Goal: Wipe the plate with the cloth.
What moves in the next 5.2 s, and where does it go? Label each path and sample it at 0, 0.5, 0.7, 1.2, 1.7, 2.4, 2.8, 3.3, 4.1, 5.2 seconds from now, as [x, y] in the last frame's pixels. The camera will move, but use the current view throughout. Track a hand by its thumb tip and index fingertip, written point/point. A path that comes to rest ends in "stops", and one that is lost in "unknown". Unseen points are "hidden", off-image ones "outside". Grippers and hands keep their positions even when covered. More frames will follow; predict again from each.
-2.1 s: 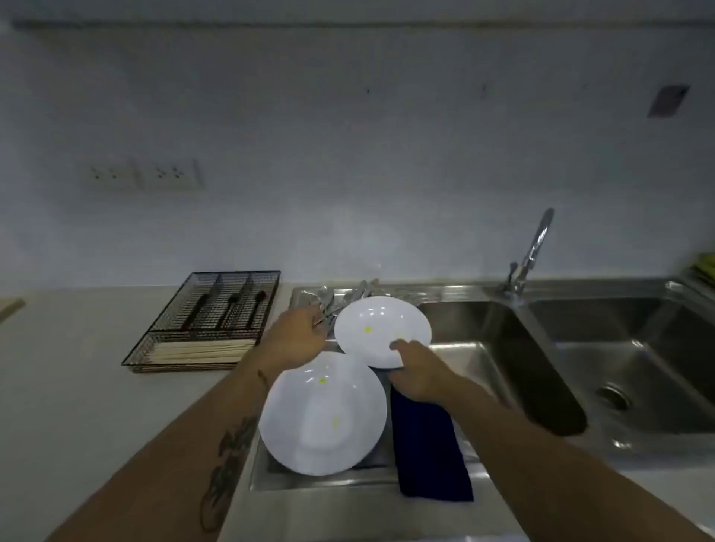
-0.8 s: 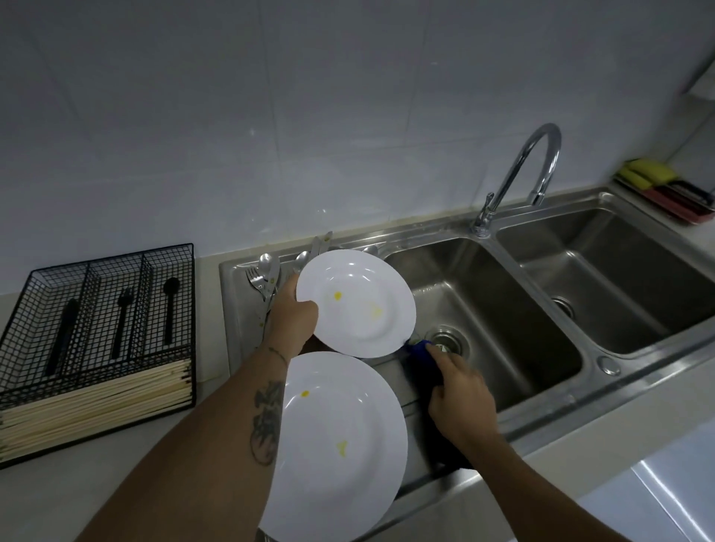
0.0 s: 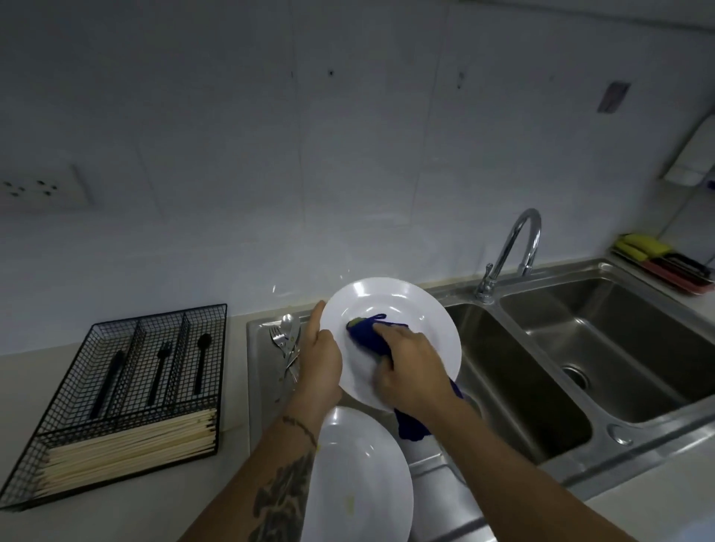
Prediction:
white plate: [390, 343] [413, 358] [377, 357] [384, 408] [320, 477] [187, 492] [116, 487] [137, 493] [192, 472] [104, 437]
dark blue cloth: [398, 369] [412, 356] [376, 399] [359, 370] [348, 412] [173, 450] [148, 461] [167, 414] [227, 455] [154, 441]
left hand: [328, 337]/[329, 301] [333, 337]/[342, 298] [295, 345]/[303, 302] [286, 370]/[304, 324] [220, 431]/[246, 371] [37, 453]/[68, 391] outside outside [82, 437]/[95, 380] [5, 414]/[47, 393]
right hand: [383, 361]/[369, 324] [376, 355]/[372, 319] [361, 397]/[333, 358] [329, 362]/[320, 306] [322, 366]/[312, 317] [141, 427]/[170, 338] [168, 468]/[177, 377] [177, 386]/[177, 306] [199, 463]/[219, 379] [212, 409]/[189, 349]

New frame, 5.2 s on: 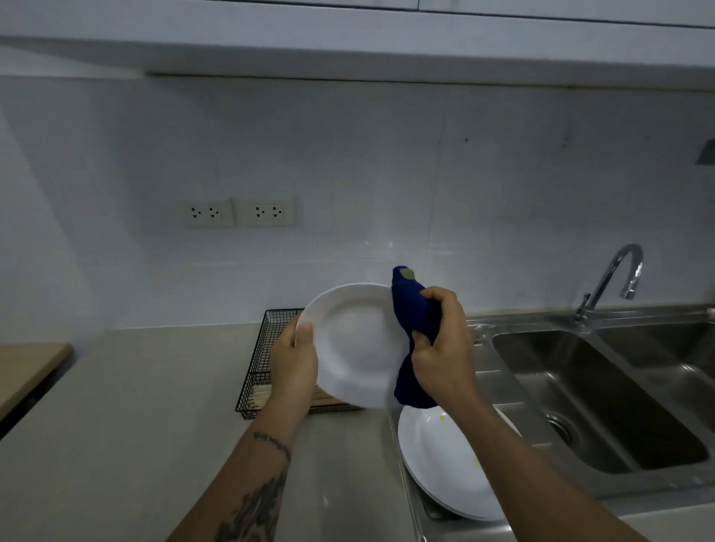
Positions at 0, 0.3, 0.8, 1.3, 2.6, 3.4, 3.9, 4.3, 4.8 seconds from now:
white plate: [362, 344] [355, 347] [378, 370] [379, 381] [361, 355] [394, 360] [360, 342] [381, 362] [392, 373]
dark blue cloth: [414, 335] [402, 364] [399, 335] [393, 351] [405, 335] [389, 327] [412, 345] [387, 326] [420, 339]
left hand: [311, 324]/[327, 318] [319, 338]/[319, 334] [333, 337]/[336, 308] [341, 340]/[345, 310] [309, 318]/[315, 291] [339, 329]/[338, 298] [301, 326]/[300, 297] [323, 334]/[323, 304] [333, 323]/[348, 295]
right hand: [419, 339]/[421, 295] [414, 379]/[397, 342] [399, 323]/[400, 284] [382, 327]/[390, 295] [391, 327]/[389, 283] [373, 317]/[373, 282] [413, 326]/[410, 292] [370, 299]/[367, 269] [393, 312]/[385, 275]

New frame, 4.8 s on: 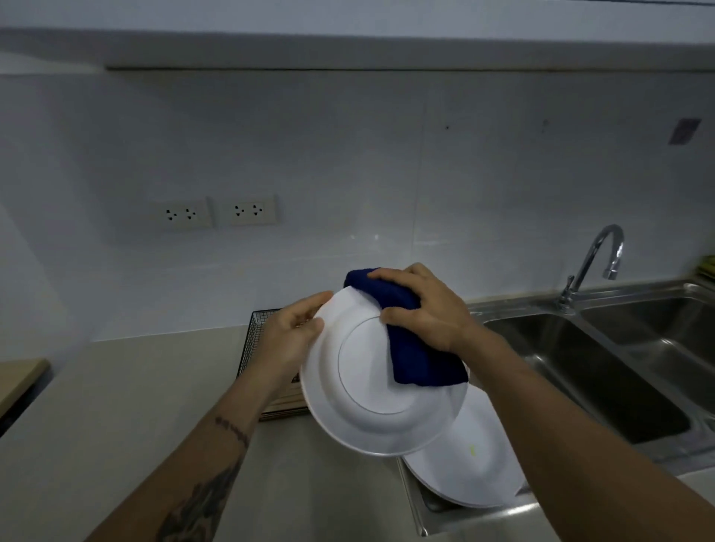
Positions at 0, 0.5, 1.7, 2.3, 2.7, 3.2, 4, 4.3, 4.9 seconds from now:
white plate: [384, 370] [375, 362] [360, 357] [333, 382] [307, 382] [295, 442] [291, 493] [294, 497] [282, 499]
dark blue cloth: [411, 333] [416, 351] [376, 337] [366, 356] [340, 380] [344, 430] [334, 475] [340, 467] [454, 422]
left hand: [321, 322]/[335, 292] [307, 345]/[313, 312] [289, 335]/[293, 307] [278, 344]/[297, 317] [253, 352]/[269, 363] [231, 448]/[230, 403] [223, 500]/[221, 465] [222, 502]/[217, 471] [385, 422]/[388, 402]
right hand: [382, 308]/[372, 269] [416, 324]/[414, 294] [366, 320]/[367, 282] [347, 327]/[340, 294] [346, 379]/[327, 344] [329, 401]/[309, 371] [328, 450]/[326, 423] [333, 453]/[323, 419] [451, 405]/[444, 375]

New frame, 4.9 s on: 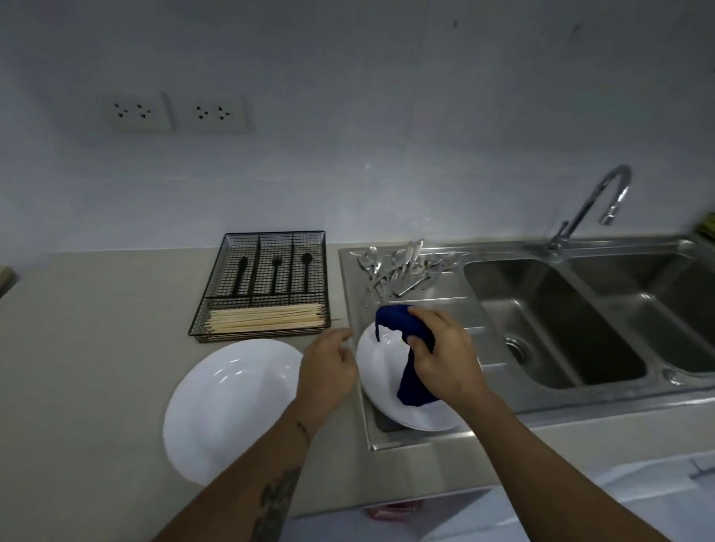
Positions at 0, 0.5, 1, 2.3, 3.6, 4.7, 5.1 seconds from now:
white plate: [416, 374] [428, 368] [438, 357] [446, 319] [427, 301] [444, 319] [441, 304]
dark blue cloth: [412, 354] [442, 380] [445, 374] [430, 300] [388, 311] [433, 268] [411, 275]
left hand: [345, 349]/[352, 331] [370, 365]/[364, 353] [373, 351]/[369, 322] [364, 292]/[370, 255] [337, 268]/[329, 232] [367, 267]/[366, 228] [363, 268]/[358, 234]
right hand: [412, 338]/[410, 309] [439, 360]/[429, 334] [444, 355]/[436, 328] [421, 305]/[426, 261] [382, 331]/[359, 294] [419, 271]/[420, 221] [391, 307]/[389, 260]

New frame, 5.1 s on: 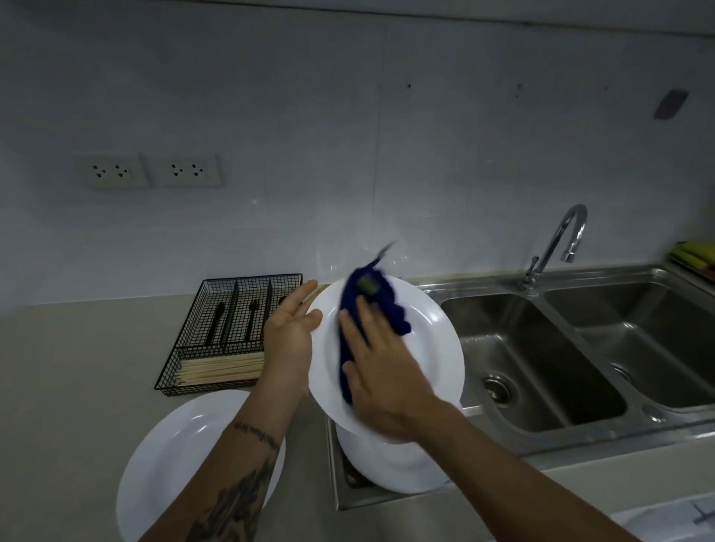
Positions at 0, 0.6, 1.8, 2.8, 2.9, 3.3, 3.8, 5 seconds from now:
white plate: [385, 358] [370, 366] [339, 352] [338, 352] [349, 358] [348, 373] [344, 356] [387, 342]
dark blue cloth: [368, 324] [380, 335] [389, 350] [393, 352] [386, 316] [384, 336] [389, 346] [396, 315]
left hand: [320, 318]/[316, 285] [307, 312]/[304, 272] [283, 311]/[280, 265] [295, 320]/[292, 284] [309, 323]/[303, 285] [305, 328]/[303, 284] [291, 333]/[288, 292] [318, 309]/[315, 272]
right hand: [347, 357]/[346, 309] [365, 308]/[385, 245] [387, 311]/[401, 281] [393, 329]/[391, 295] [388, 297]/[396, 258] [378, 286]/[370, 265] [378, 304]/[392, 274] [379, 292]/[387, 248]

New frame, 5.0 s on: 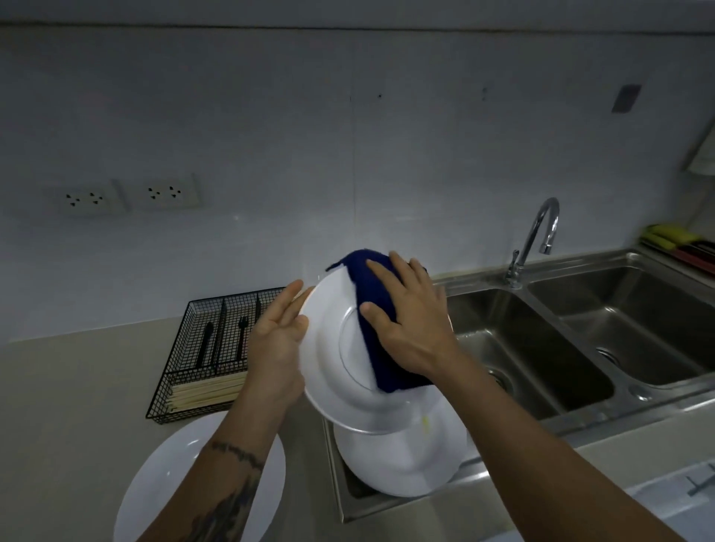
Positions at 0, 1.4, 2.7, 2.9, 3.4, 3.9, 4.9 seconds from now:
white plate: [378, 349] [378, 374] [337, 371] [322, 368] [277, 342] [218, 386] [179, 508]
dark blue cloth: [384, 321] [370, 339] [351, 341] [362, 343] [335, 338] [308, 397] [265, 456]
left hand: [307, 322]/[301, 285] [312, 326]/[310, 292] [270, 329]/[256, 289] [260, 332]/[251, 291] [233, 311]/[227, 294] [146, 400]/[134, 357] [105, 541]/[103, 490]
right hand: [366, 300]/[370, 256] [350, 321]/[346, 282] [334, 304]/[334, 273] [350, 297]/[347, 273] [327, 323]/[325, 300] [296, 379]/[275, 346] [265, 419]/[256, 403]

